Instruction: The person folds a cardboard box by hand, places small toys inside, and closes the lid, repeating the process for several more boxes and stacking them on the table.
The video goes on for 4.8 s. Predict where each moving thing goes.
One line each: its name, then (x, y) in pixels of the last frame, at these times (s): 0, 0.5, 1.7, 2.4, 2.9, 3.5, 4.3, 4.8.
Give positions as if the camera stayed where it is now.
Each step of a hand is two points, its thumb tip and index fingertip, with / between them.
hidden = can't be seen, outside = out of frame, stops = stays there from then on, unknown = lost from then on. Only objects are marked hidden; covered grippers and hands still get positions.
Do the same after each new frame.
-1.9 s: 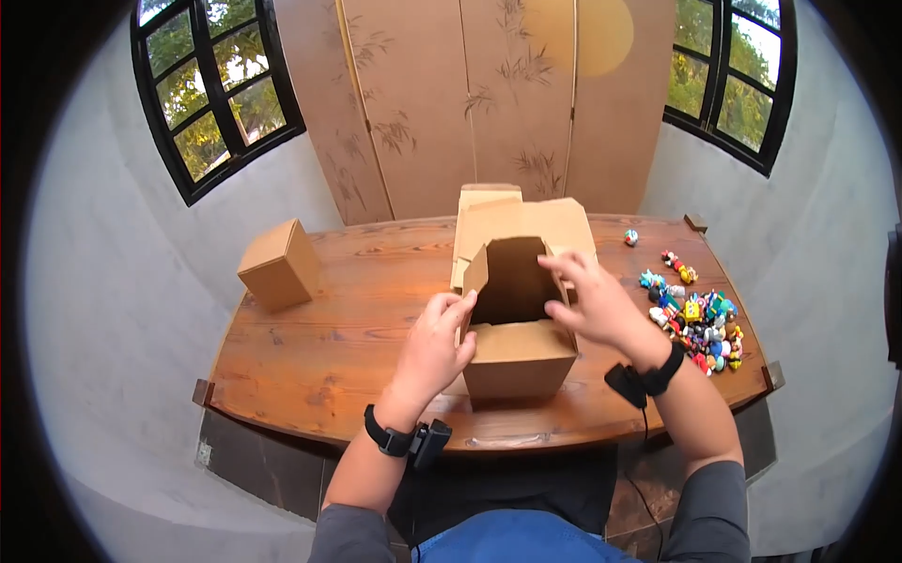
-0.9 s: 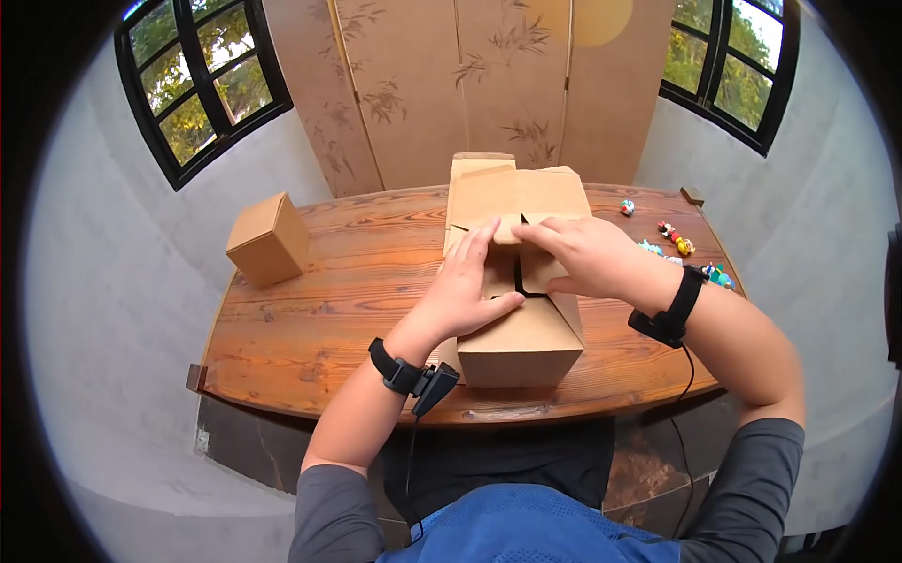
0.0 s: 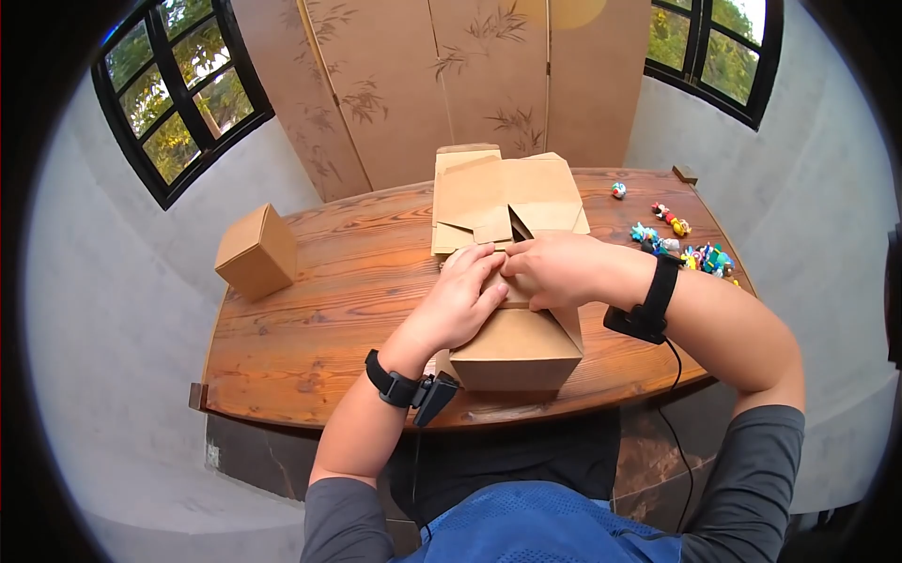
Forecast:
brown cardboard box: (516, 324) (515, 316) (514, 318) (520, 322) (545, 325) (518, 273) (522, 286) (522, 285)
left hand: (503, 291)/(498, 258) (498, 286)/(496, 251) (467, 270)/(456, 256) (458, 295)/(467, 321) (428, 320)/(454, 291) (487, 298)/(461, 257) (446, 283)/(433, 248) (477, 295)/(462, 263)
right hand: (537, 305)/(516, 276) (529, 296)/(518, 251) (538, 286)/(547, 246) (569, 243)/(563, 274) (629, 204)/(584, 243) (567, 287)/(579, 246) (561, 310)/(527, 244) (557, 294)/(521, 239)

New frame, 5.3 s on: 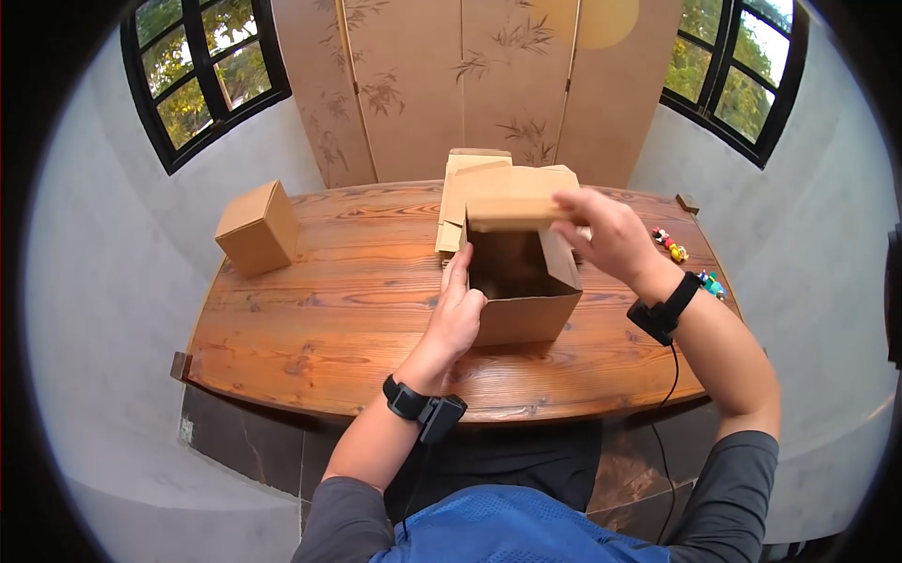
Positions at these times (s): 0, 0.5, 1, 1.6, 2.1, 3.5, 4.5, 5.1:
brown cardboard box: (519, 279) (518, 266) (524, 276) (516, 279) (492, 270) (503, 276) (508, 283) (511, 274)
small black-headed toy figure: hidden hidden hidden hidden hidden (600, 210) (535, 300) (535, 300)
left hand: (474, 293)/(463, 247) (476, 297)/(468, 250) (478, 297)/(471, 250) (437, 256)/(444, 240) (449, 278)/(471, 276) (455, 274)/(452, 257) (449, 259)/(457, 250) (436, 259)/(453, 251)
right hand: (555, 239)/(555, 205) (519, 185)/(585, 142) (571, 235)/(583, 206) (566, 264)/(576, 265) (659, 298)/(671, 279) (622, 228)/(624, 204) (521, 252)/(521, 229) (577, 225)/(579, 226)

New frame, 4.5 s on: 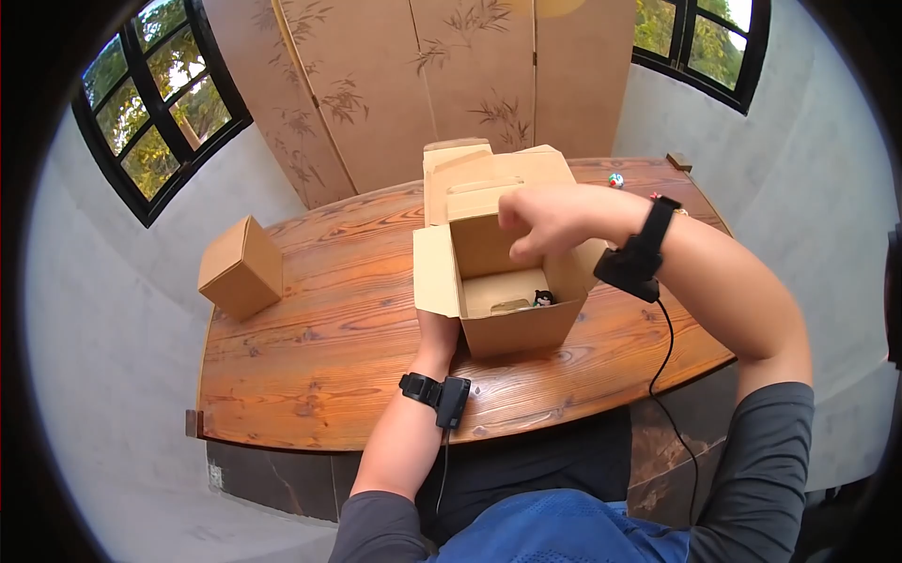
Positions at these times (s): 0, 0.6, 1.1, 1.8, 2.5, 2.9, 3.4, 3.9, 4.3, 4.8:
left hand: (442, 271)/(450, 257) (428, 273)/(445, 259) (448, 233)/(449, 229) (455, 237)/(453, 211) (457, 234)/(453, 219) (456, 233)/(452, 218) (456, 233)/(455, 219) (451, 235)/(450, 219) (442, 238)/(449, 220) (520, 271)/(487, 223)
right hand: (520, 253)/(516, 226) (576, 211)/(577, 210) (563, 231)/(564, 219) (547, 249)/(548, 197) (580, 289)/(557, 251) (558, 302)/(545, 251) (559, 299)/(540, 260) (491, 321)/(452, 279) (495, 325)/(462, 276) (521, 296)/(521, 219)

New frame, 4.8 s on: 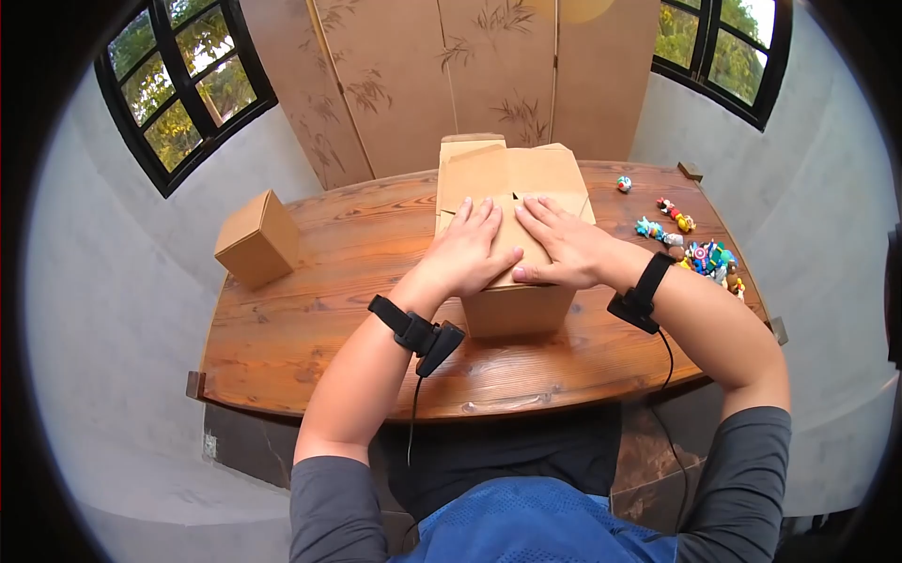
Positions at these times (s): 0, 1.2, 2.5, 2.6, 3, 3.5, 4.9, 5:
brown cardboard box: (516, 274) (513, 271) (502, 278) (501, 282) (472, 278) (305, 213) (224, 201) (224, 201)
left hand: (518, 253)/(492, 209) (444, 253)/(458, 246) (438, 252)/(454, 260) (433, 254)/(449, 261) (405, 264)/(426, 275) (285, 284)/(269, 251) (303, 219)/(264, 224) (348, 215)/(317, 216)
right hand: (516, 276)/(524, 207) (555, 249)/(530, 243) (552, 252)/(537, 245) (553, 250)/(532, 246) (501, 332)/(497, 271) (337, 263)/(335, 204) (510, 224)/(536, 183) (562, 219)/(587, 191)

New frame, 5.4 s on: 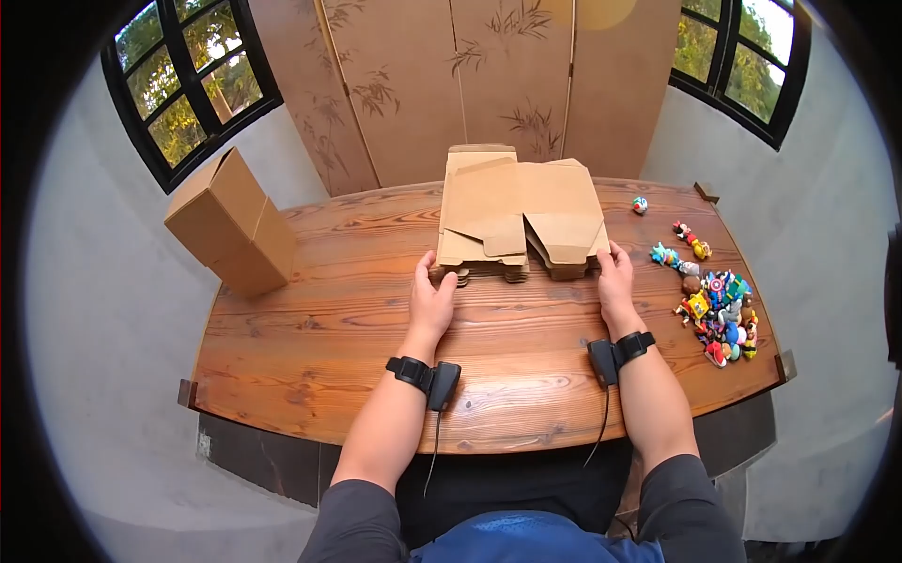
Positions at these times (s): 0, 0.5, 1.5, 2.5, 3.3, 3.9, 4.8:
brown cardboard box: (523, 213) (518, 213) (522, 206) (506, 214) (516, 222) (502, 216) (520, 303)
left hand: (448, 272)/(430, 254) (449, 275)/(433, 255) (445, 277)/(447, 268) (473, 301)/(452, 244) (459, 283)/(451, 253) (451, 287)/(444, 249) (433, 288)/(417, 302)
right hand: (601, 249)/(605, 240) (593, 254)/(589, 247) (594, 256)/(592, 257) (579, 264)/(576, 257) (556, 289)/(550, 268) (561, 286)/(548, 268) (606, 354)/(593, 338)

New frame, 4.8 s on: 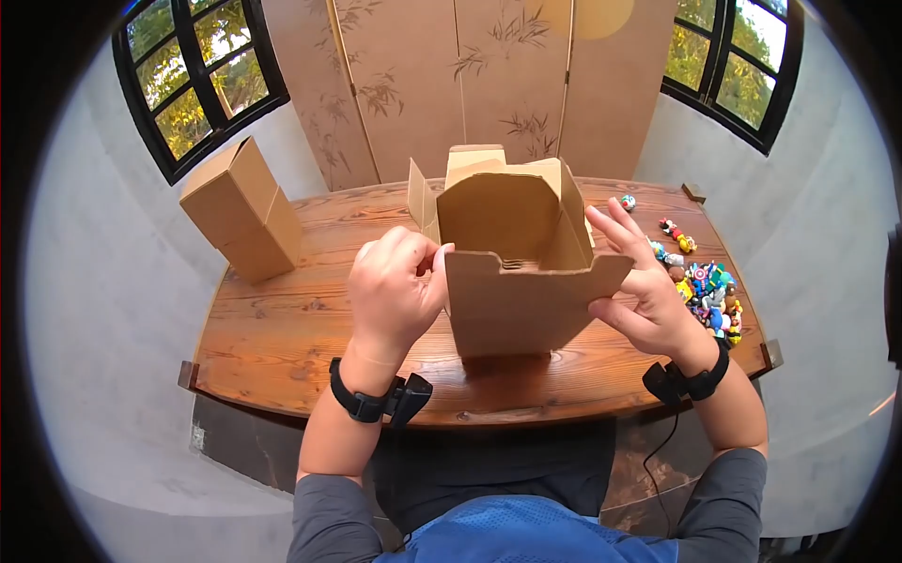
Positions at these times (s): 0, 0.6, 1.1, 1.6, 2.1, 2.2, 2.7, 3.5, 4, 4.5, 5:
brown cardboard box: (519, 267) (522, 266) (522, 263) (525, 269) (524, 289) (519, 292) (529, 282) (524, 290) (524, 298) stops
left hand: (445, 250)/(431, 262) (463, 253)/(454, 259) (462, 255)/(454, 257) (462, 258)/(456, 259) (473, 263)/(457, 266) (468, 272)/(455, 272) (466, 264)/(459, 275) (488, 288)/(478, 284) (485, 292)/(455, 303) (468, 283)/(472, 289) (465, 284)/(460, 294)
right hand: (593, 310)/(581, 295) (579, 291)/(563, 249) (575, 262)/(546, 274) (619, 278)/(579, 210) (567, 267)/(565, 222) (555, 292)/(556, 228) (577, 267)/(554, 267) (540, 225)/(550, 189) (547, 214)/(566, 186) (562, 309)/(571, 269) (566, 296)/(573, 266)

